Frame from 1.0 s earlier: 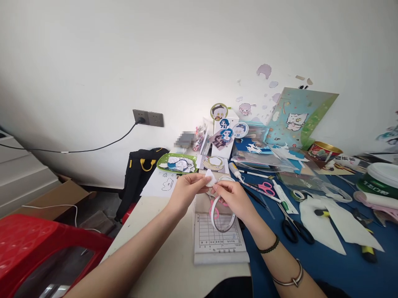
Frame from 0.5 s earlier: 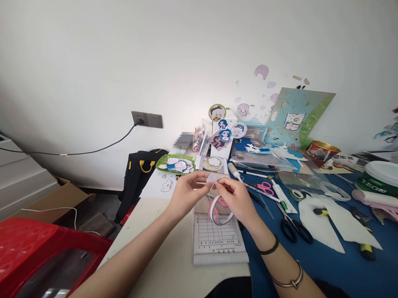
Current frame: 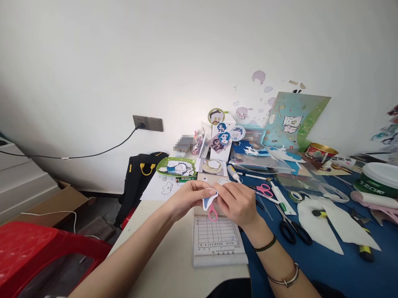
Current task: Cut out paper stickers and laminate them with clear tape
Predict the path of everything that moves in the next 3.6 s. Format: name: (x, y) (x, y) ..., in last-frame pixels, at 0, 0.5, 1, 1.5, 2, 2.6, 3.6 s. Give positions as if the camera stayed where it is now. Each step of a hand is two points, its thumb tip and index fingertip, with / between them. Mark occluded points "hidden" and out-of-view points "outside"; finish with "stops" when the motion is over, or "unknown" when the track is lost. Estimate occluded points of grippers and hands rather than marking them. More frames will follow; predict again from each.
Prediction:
small blue and white paper sticker: (209, 200) (210, 190) (193, 170) (191, 167) (197, 173) (199, 175) (203, 180)
thin white tape roll: (219, 206) (217, 199) (195, 186) (200, 182) (207, 195) hidden hidden
small light pink scissors: (213, 213) (213, 213) (211, 206) (232, 221) (229, 197) (229, 197) (225, 199)
left hand: (216, 190)/(215, 198) (215, 188)/(213, 190) (198, 170)/(197, 175) (195, 169)/(197, 173) (202, 173)/(206, 175) (203, 176)/(203, 181) (208, 180)/(207, 186)
right hand: (220, 191)/(212, 187) (219, 188)/(216, 170) (213, 213)/(215, 207) (235, 234)/(224, 219) (220, 205)/(218, 205) (220, 205)/(215, 205) (215, 206)/(210, 206)

